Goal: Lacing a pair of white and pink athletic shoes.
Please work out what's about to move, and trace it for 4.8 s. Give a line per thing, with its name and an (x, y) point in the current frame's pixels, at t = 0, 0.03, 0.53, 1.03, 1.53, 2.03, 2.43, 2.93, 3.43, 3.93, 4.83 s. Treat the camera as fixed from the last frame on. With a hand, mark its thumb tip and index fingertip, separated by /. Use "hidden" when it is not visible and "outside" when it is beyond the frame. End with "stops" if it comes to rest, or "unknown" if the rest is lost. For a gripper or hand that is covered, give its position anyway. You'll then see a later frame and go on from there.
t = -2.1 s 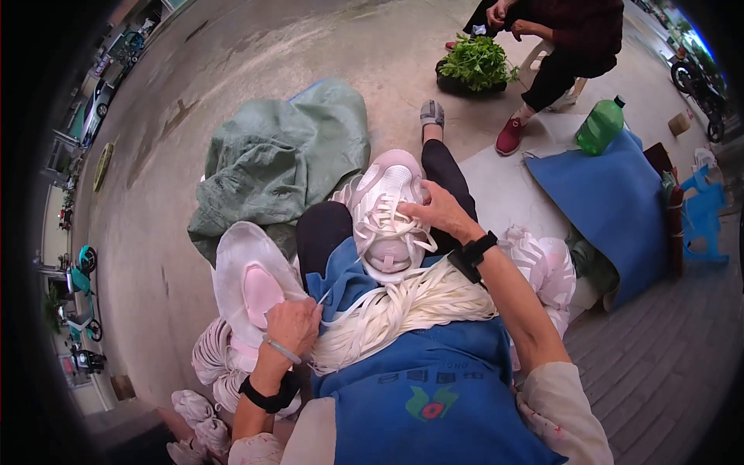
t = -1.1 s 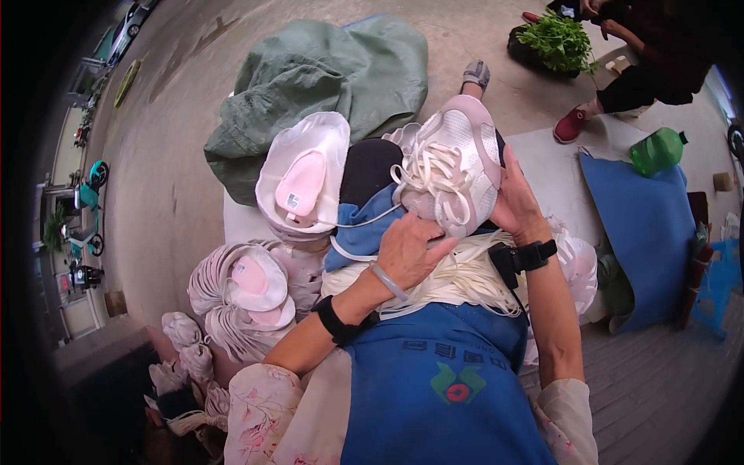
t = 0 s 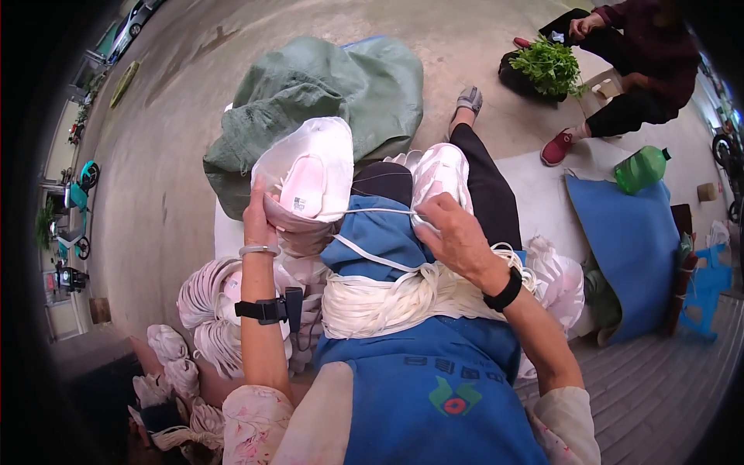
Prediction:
white and pink shoe upper: (306, 174) (305, 175) (306, 181) (337, 157) stops
white and pink shoe upper: (442, 184) (440, 182) (446, 181) (431, 181) (413, 189) (448, 186) (455, 185) (452, 174) (437, 183) (441, 178) (447, 185)
left hand: (247, 180)/(265, 181) (252, 181)/(268, 184) (264, 196)/(259, 194) (356, 171)/(354, 156) (405, 176)/(384, 158) (425, 177)/(417, 167) (415, 226)/(423, 192) (423, 226)/(435, 190) (420, 237)/(434, 214) (425, 235)/(438, 214) (466, 266)/(475, 250)
right hand: (425, 229)/(424, 207) (420, 231)/(418, 208) (420, 239)/(425, 231) (408, 241)/(410, 237) (399, 249)/(400, 243) (433, 254)/(433, 249) (434, 238)/(432, 231) (444, 199)/(461, 192) (450, 221)/(456, 216) (450, 218)/(458, 209) (538, 269)/(534, 269)

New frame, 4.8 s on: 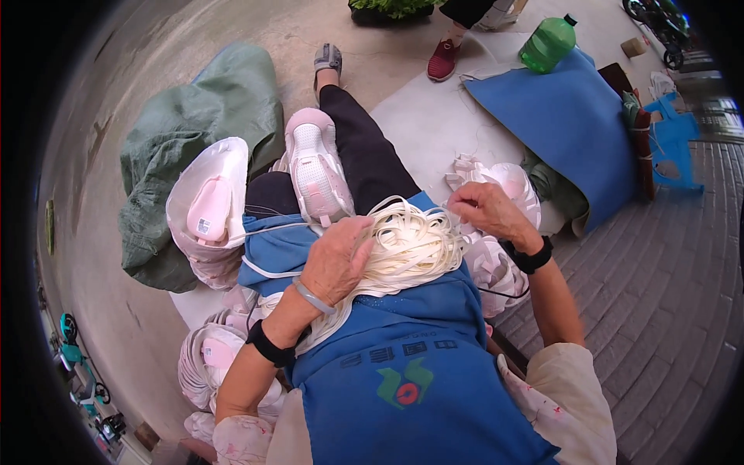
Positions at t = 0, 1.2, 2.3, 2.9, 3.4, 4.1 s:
white shoelace: (432, 216) (536, 178) (263, 190) (270, 206) (295, 248) (311, 218)
left hand: (368, 244)/(368, 222) (434, 263)/(431, 220) (130, 142)/(160, 129) (126, 262)/(148, 268) (208, 249)/(204, 252) (230, 214)/(230, 214)
right hand: (456, 205)/(453, 205) (625, 162)/(626, 159) (381, 211)/(381, 221) (418, 152)/(417, 148) (407, 253)/(410, 250) (379, 188)/(378, 180)

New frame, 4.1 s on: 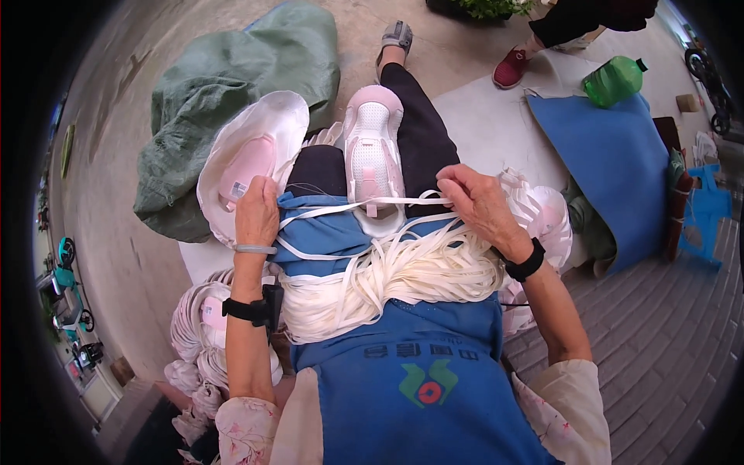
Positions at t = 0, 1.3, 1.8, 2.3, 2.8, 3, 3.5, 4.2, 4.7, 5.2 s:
white and pink shoe upper: (374, 155) (373, 150) (374, 151) (376, 146) (377, 138) (382, 139) (378, 147) (373, 148) (375, 140) (382, 126)
white shoelace: (360, 205) (330, 217) (378, 224) (378, 225) (378, 219) (367, 216) (355, 202) (350, 183) (331, 163) (337, 178)
left hand: (269, 178)/(269, 178) (371, 193)/(378, 203) (346, 220)/(358, 221) (364, 149)/(360, 139) (372, 143)/(367, 138) (370, 149)/(364, 146) (361, 152)/(354, 146) (358, 156)/(351, 150) (322, 153)/(317, 150) (298, 145)/(302, 135)
right hand: (441, 193)/(441, 183) (406, 156)/(406, 156) (390, 142)/(391, 140) (389, 146)/(391, 143) (390, 145)/(393, 139) (389, 151)/(390, 147) (374, 153)/(375, 146) (379, 154)/(378, 146) (364, 150)/(362, 136) (315, 224)/(326, 228)

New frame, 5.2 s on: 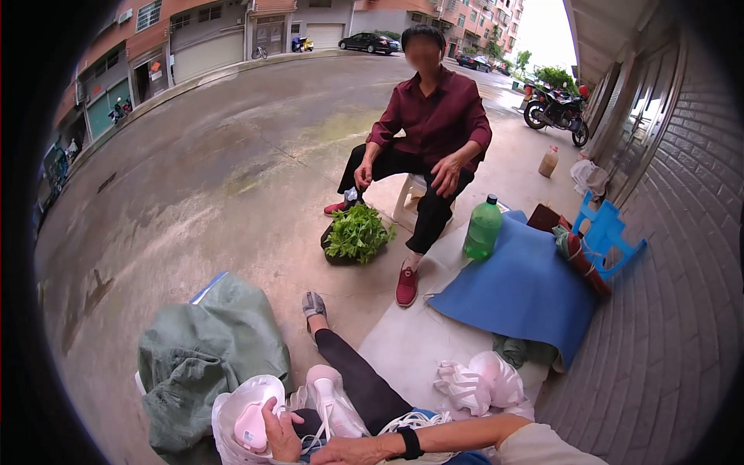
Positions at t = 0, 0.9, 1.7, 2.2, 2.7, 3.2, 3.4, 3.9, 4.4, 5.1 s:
white shoelace: (320, 428) (320, 423) (324, 417) (265, 413) (286, 431) (306, 445) (306, 440) (309, 436) (299, 427) (319, 405)
left hand: (286, 413)/(285, 405) (314, 425)/(319, 430) (326, 422)/(332, 431) (162, 408)/(174, 403) unknown
right hand: (319, 457)/(326, 458) (321, 424)/(313, 425) (324, 414)/(319, 415) (377, 438)/(380, 421) (383, 440)/(382, 436) (340, 431)/(338, 416) (326, 426)/(321, 412) (459, 295)/(478, 268) (448, 308)/(451, 268) (358, 397)/(349, 382)

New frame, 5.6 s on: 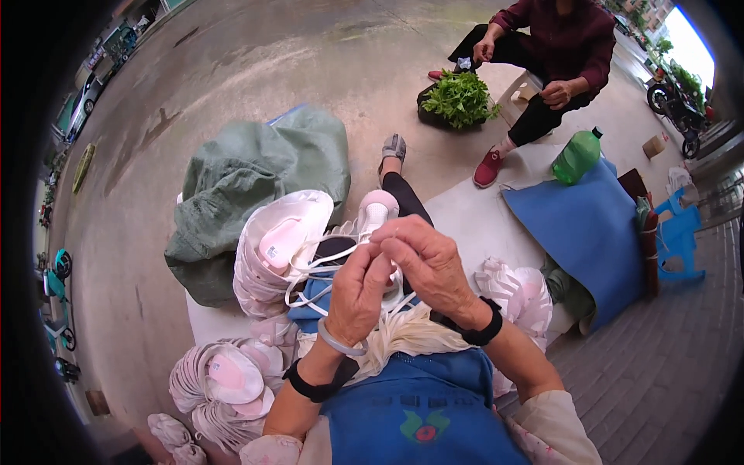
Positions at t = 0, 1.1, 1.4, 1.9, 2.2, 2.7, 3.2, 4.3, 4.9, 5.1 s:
white and pink shoe upper: (378, 221) (377, 240) (378, 243) (376, 240) (377, 241) (378, 243) (378, 243) (377, 243) (386, 240) (390, 236)
white shoelace: (337, 258) (371, 231) (373, 231) (369, 232) (361, 235) (377, 233) (376, 233) (378, 233) (387, 234) (388, 227)
left hand: (379, 256)/(387, 253) (353, 222)/(348, 230) (356, 233)/(351, 236) (351, 245)/(347, 248) (353, 242)/(349, 243) (356, 232)/(352, 235) (354, 234)/(354, 239) (362, 251)/(353, 234) (373, 239)/(370, 231) (377, 232)/(373, 225)
right hand: (389, 245)/(382, 237) (393, 236)/(394, 233) (399, 233)/(396, 229) (387, 244)/(388, 241) (371, 240)/(376, 240) (400, 234)/(402, 235) (395, 233)/(399, 235) (388, 256)/(398, 239) (397, 254)/(401, 248) (398, 249)/(404, 244)

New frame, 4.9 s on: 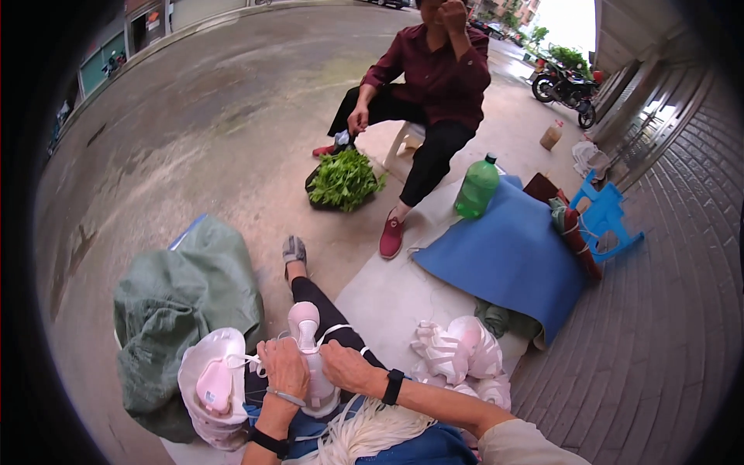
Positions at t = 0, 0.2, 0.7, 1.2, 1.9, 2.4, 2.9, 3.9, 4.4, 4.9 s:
left hand: (299, 358)/(294, 351) (300, 350)/(294, 344) (299, 369)/(283, 357) (307, 355)/(296, 345) (318, 355)/(309, 353) (317, 356)/(307, 352) (303, 358)/(301, 355) (324, 399)/(296, 348) (307, 371)/(293, 347) (303, 355)/(293, 341)
right hand: (327, 363)/(329, 357) (326, 359)/(330, 352) (321, 363)/(319, 355) (326, 355)/(332, 348) (327, 357)/(330, 349) (328, 354)/(326, 349) (327, 355)/(325, 346) (330, 400)/(328, 394) (313, 399)/(316, 394) (301, 355)/(315, 353)

